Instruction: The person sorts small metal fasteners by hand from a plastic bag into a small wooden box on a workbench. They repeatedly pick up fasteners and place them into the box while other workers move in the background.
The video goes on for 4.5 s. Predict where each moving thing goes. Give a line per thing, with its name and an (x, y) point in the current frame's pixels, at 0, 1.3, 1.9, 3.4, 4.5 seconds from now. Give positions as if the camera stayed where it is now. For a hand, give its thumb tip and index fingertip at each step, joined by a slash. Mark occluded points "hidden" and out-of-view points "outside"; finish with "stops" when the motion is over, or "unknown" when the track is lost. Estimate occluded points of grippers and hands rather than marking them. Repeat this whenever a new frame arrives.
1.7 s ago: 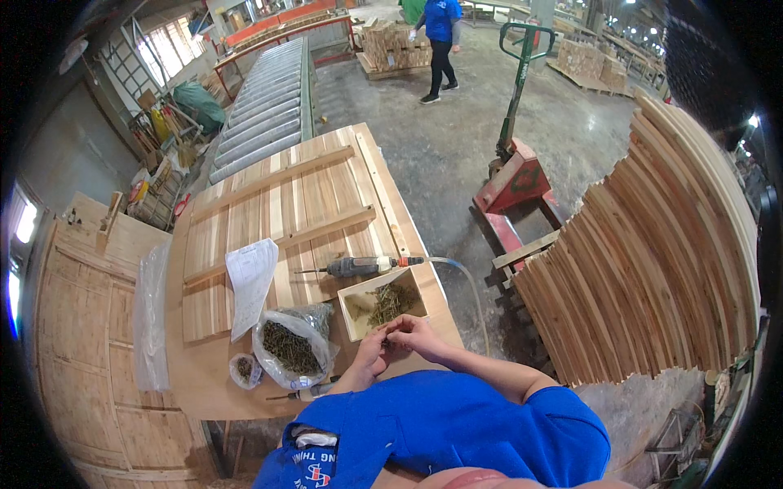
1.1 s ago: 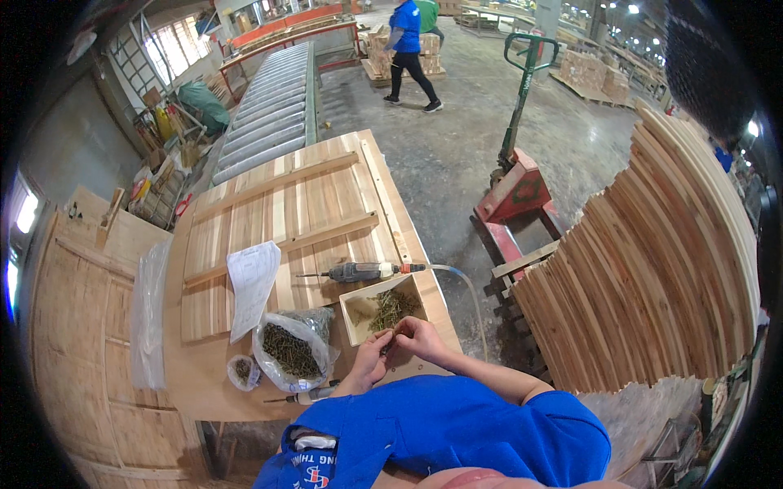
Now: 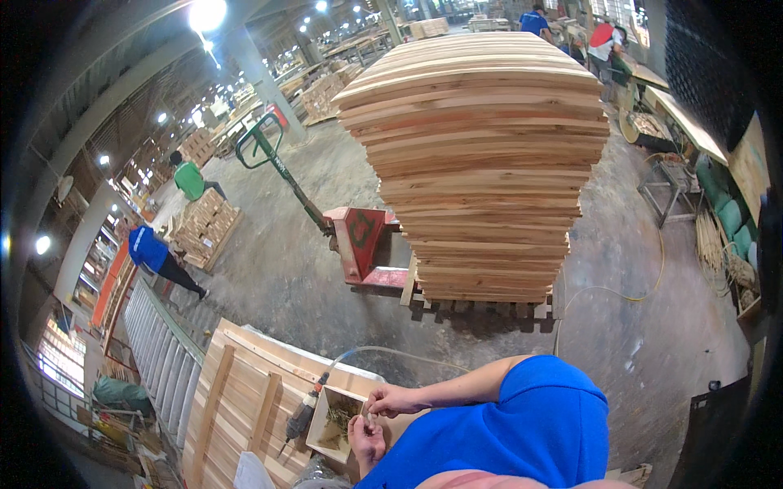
small bunch of brass screws: hidden (387, 410) (384, 411) (354, 429) (351, 428)
left hand: (359, 417)/(360, 416) (343, 425)/(346, 425) (329, 429)/(328, 431) (343, 437)/(346, 435) (344, 435)/(345, 433)
right hand: (370, 411)/(368, 412) (375, 405)/(373, 408) (387, 412)/(378, 409) (350, 425)/(350, 427) (349, 423)/(347, 424)

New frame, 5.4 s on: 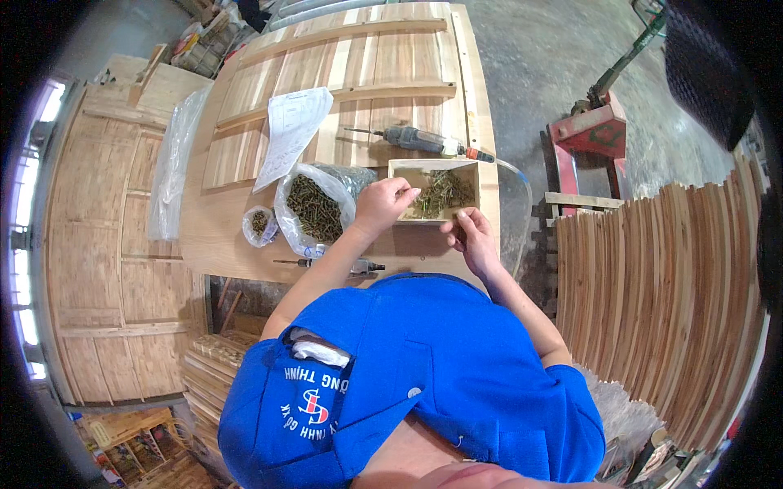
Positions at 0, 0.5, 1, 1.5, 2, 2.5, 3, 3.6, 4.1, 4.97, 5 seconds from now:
handful of brass screws: hidden hidden hidden hidden (399, 169) hidden hidden hidden (384, 238) (337, 233) (335, 233)
small bunch of brass screws: (459, 227) (464, 230) (458, 228) (464, 231) (479, 242) (479, 231) (468, 240) hidden hidden hidden hidden
left hand: (417, 193)/(409, 194) (420, 198)/(408, 200) (418, 194)/(408, 196) (426, 195)/(417, 193) (416, 155)/(426, 159) (400, 211)/(398, 209) (405, 213)/(402, 213) (413, 205)/(414, 206) (390, 230)/(392, 231) (339, 219)/(348, 213) (338, 218)/(347, 213)
right hand: (461, 214)/(453, 213) (460, 217)/(459, 221) (458, 224)/(456, 218) (465, 224)/(463, 220) (480, 231)/(478, 229) (481, 228)/(479, 224) (474, 241)/(473, 237) (426, 262)/(426, 253) (429, 256)/(432, 249) (372, 239)/(373, 231) (371, 243)/(373, 235)

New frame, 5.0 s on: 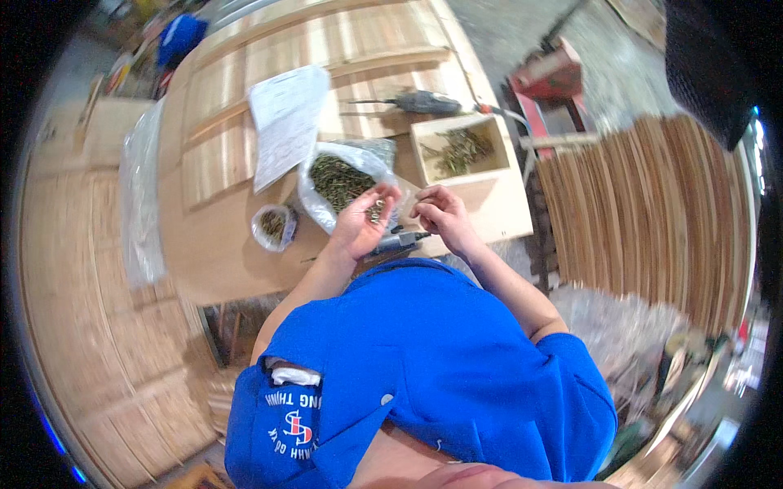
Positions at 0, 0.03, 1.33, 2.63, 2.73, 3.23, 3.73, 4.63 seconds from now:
handful of brass screws: (376, 210) (373, 211) (434, 255) (426, 212) (431, 209) (428, 217) (426, 209) hidden
left hand: (375, 195)/(383, 187) (373, 194)/(382, 186) (449, 244)/(455, 248) (435, 195)/(435, 197) (440, 193)/(441, 194) (439, 200)/(438, 203) (443, 201)/(441, 201) (434, 173)/(428, 173)
right hand: (421, 207)/(418, 199) (421, 210)/(419, 203) (456, 258)/(456, 257) (467, 170)/(460, 164) (468, 188)/(461, 183) (459, 206)/(459, 203) (459, 205)/(457, 206) (471, 191)/(471, 175)

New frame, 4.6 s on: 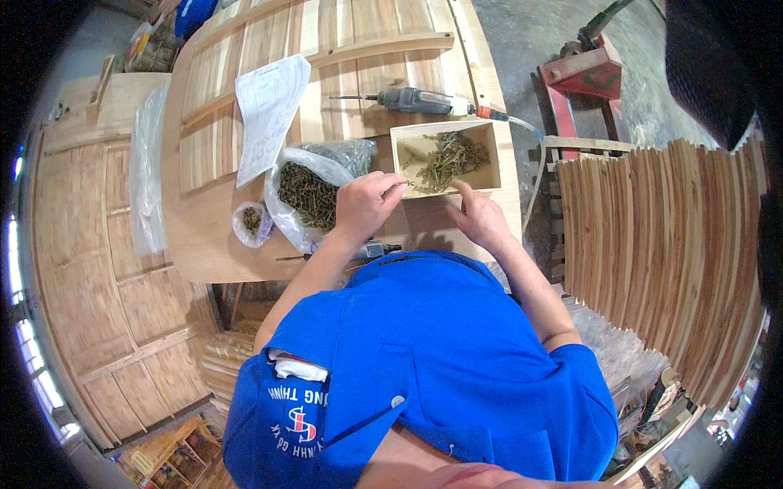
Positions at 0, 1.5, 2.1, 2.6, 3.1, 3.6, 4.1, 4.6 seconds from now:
small wooden box: (445, 158) (443, 187) stops
handful of brass screws: hidden (400, 223) (372, 199) (356, 239) hidden hidden hidden hidden
left hand: (403, 190)/(399, 187) (414, 203)/(417, 199) (379, 178)/(388, 177) (359, 205)/(371, 205) (393, 226)/(388, 211) (401, 234)/(389, 210) (401, 233)/(390, 213) (401, 212)/(397, 210)
right hand: (453, 207)/(457, 187) (456, 186)/(450, 186) (449, 180)/(449, 188) (410, 196)/(410, 191) (410, 201)/(410, 198) (408, 209)/(407, 206) (407, 210)/(408, 215) (407, 202)/(406, 207)

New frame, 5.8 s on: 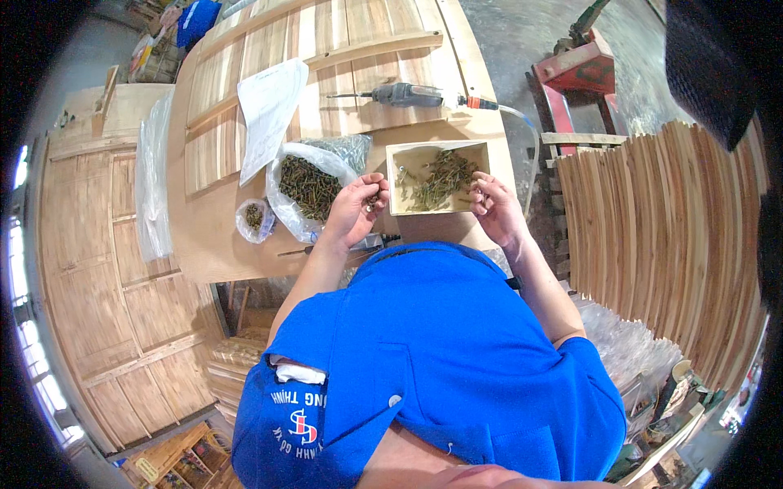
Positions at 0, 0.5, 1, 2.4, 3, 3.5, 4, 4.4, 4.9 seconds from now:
handful of brass screws: (371, 200) (389, 210) hidden (301, 188) hidden hidden (402, 208) (394, 202) hidden
left hand: (375, 185)/(380, 177) (392, 187)/(397, 190) (355, 163)/(361, 166) (289, 176)/(294, 176) (416, 186)/(420, 186) (414, 190)/(417, 186) (406, 181)/(415, 182) (395, 180)/(408, 176) (410, 182)/(414, 180)
right hand: (482, 183)/(476, 175) (489, 174)/(481, 166) (491, 166)/(488, 167) (457, 178)/(452, 174) (441, 195)/(442, 194) (436, 195)/(435, 196) (425, 188)/(417, 180) (419, 189)/(407, 183) (426, 188)/(424, 184)

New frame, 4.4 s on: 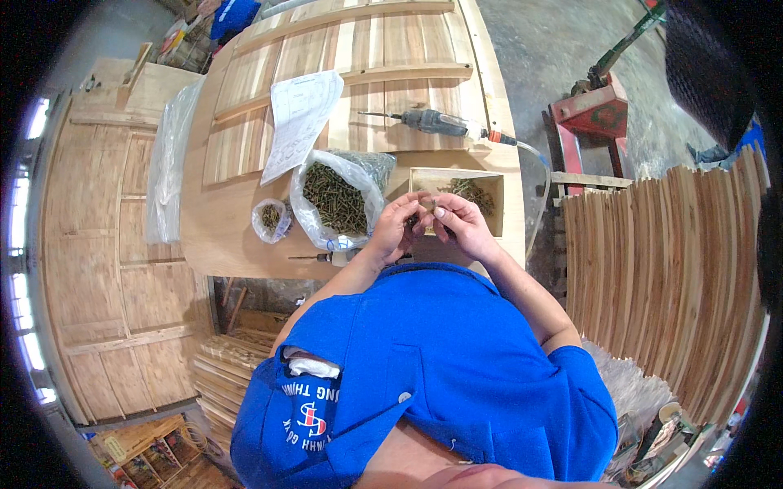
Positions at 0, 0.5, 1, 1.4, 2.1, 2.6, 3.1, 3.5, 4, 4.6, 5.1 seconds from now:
small wooden box: (456, 199) (456, 199) (456, 199) (456, 199) (456, 199) (458, 202) (470, 192) stops
left hand: (416, 200)/(429, 198) (430, 204)/(434, 202) (431, 194)/(428, 194) (391, 173)/(394, 172) (391, 201)/(388, 203) (395, 200)/(391, 202) (396, 198)/(394, 200) (395, 198)/(392, 197) (393, 198)/(389, 199) (393, 203)/(389, 205) (391, 193)/(388, 195)
right hand: (439, 211)/(428, 204) (444, 211)/(443, 207) (481, 212)/(482, 200) (478, 216)/(475, 197) (502, 214)/(495, 205) (500, 207)/(510, 205) (530, 192)/(529, 190) (542, 205)/(537, 198) (539, 205)/(534, 196) stops

